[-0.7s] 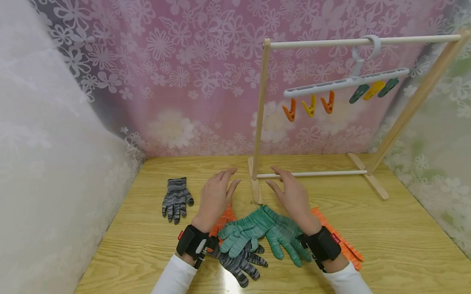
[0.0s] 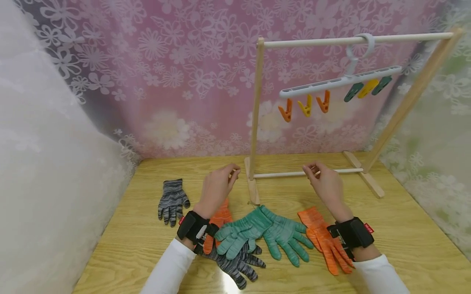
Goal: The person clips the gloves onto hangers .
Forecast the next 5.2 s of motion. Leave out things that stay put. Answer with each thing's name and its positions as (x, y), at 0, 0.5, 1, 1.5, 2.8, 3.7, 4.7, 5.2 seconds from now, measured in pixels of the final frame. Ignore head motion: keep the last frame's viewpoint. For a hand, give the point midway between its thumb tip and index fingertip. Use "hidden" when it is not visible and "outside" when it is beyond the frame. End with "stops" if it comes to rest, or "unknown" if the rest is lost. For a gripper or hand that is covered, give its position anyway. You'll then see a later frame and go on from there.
wooden rack with white rods: (330, 109) (330, 109) (330, 109) (328, 109) (328, 108) (324, 109) (317, 110) (312, 110)
gray hanger with colorful clips: (346, 81) (346, 81) (346, 81) (346, 81) (346, 81) (341, 82) (331, 83) (324, 84)
left hand: (244, 170) (248, 146) (254, 134) (258, 132) (260, 134) (255, 134) (248, 134) (244, 135)
right hand: (308, 169) (344, 148) (385, 139) (388, 135) (385, 139) (383, 141) (378, 144) (374, 145)

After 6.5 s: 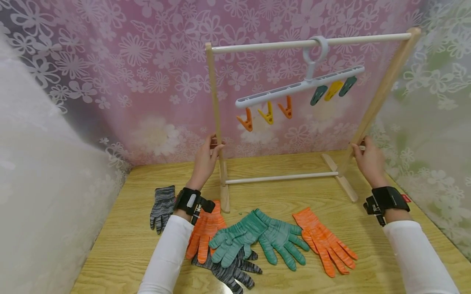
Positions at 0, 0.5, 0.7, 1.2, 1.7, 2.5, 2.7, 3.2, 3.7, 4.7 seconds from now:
wooden rack with white rods: (294, 112) (291, 112) (289, 113) (286, 113) (280, 113) (274, 115) (273, 115) (273, 114) (272, 115) (263, 116)
gray hanger with colorful clips: (305, 85) (300, 87) (300, 87) (295, 87) (291, 87) (283, 88) (282, 88) (281, 90) (281, 90) (270, 91)
left hand: (226, 140) (223, 140) (222, 141) (218, 142) (214, 143) (207, 144) (206, 144) (206, 145) (204, 145) (195, 148)
right hand: (358, 144) (356, 144) (355, 144) (351, 145) (347, 146) (342, 147) (341, 147) (340, 146) (341, 148) (333, 149)

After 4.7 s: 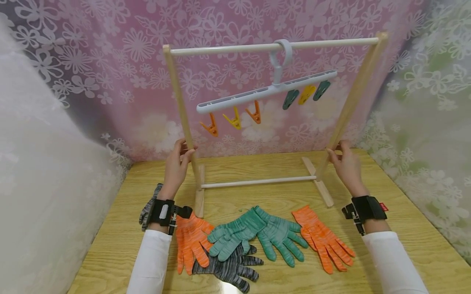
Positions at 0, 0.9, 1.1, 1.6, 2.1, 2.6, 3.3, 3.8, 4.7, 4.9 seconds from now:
wooden rack with white rods: (265, 114) (258, 115) (257, 114) (255, 115) stops
gray hanger with colorful clips: (272, 90) (264, 91) (262, 92) (261, 92) (257, 93) stops
left hand: (197, 145) (190, 146) (189, 146) (187, 146) (185, 146) (186, 147) (179, 154) (171, 159) (153, 175) (153, 179)
right hand: (333, 148) (326, 148) (326, 147) (324, 149) (323, 149) (323, 148) (338, 139) (312, 131) (201, 129) (198, 126)

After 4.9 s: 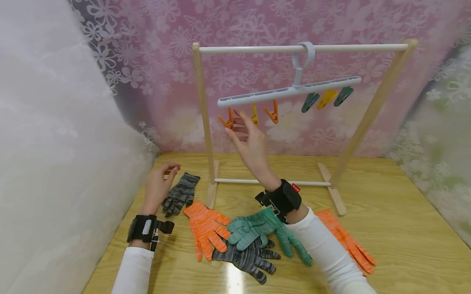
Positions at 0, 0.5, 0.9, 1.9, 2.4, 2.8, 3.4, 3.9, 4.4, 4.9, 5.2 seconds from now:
gray-black striped glove: (183, 193) (185, 193) (187, 194) (187, 205) (189, 203) (187, 200) (190, 191) (204, 179) (227, 179) (238, 176) (239, 172)
left hand: (183, 168) (194, 184) (195, 188) (194, 188) (192, 189) (191, 184) (195, 172) (208, 164) (227, 162) (236, 155) (235, 150)
right hand: (233, 120) (231, 122) (232, 124) (241, 128) (240, 130) (240, 131) (238, 129) (238, 129) (239, 129) (241, 126) (241, 125)

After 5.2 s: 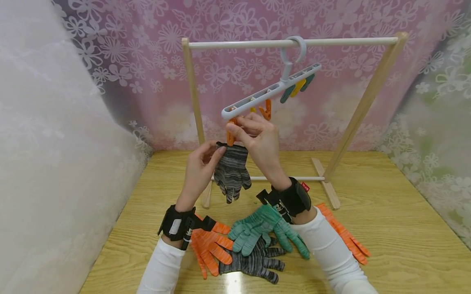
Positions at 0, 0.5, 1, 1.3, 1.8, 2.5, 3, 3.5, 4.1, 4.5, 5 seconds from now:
gray-black striped glove: (233, 170) (232, 169) (234, 168) (233, 169) (235, 168) (237, 168) (236, 167) (235, 168) (236, 169) (245, 169) (245, 169)
left hand: (228, 148) (228, 146) (226, 144) (227, 142) (228, 138) (228, 140) (226, 142) (226, 145) (228, 149) (230, 154) (224, 161)
right hand: (234, 122) (235, 122) (236, 121) (235, 121) (236, 123) (235, 126) (237, 131) (250, 130) (268, 119) (259, 119) (258, 119)

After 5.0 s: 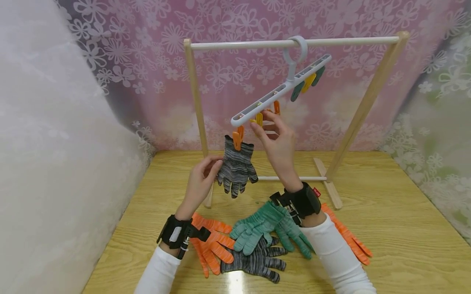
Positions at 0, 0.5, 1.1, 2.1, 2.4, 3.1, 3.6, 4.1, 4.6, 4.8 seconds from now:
orange knit glove: (212, 243) (212, 243) (212, 243) (210, 237) (211, 236) (210, 236) (209, 232) (208, 218) (211, 203) (212, 200)
left hand: (226, 160) (213, 170) (202, 188) (196, 219) (194, 223) (194, 221) (199, 216) (201, 200) (204, 187) (208, 184)
right hand: (259, 119) (262, 119) (265, 120) (269, 122) stops

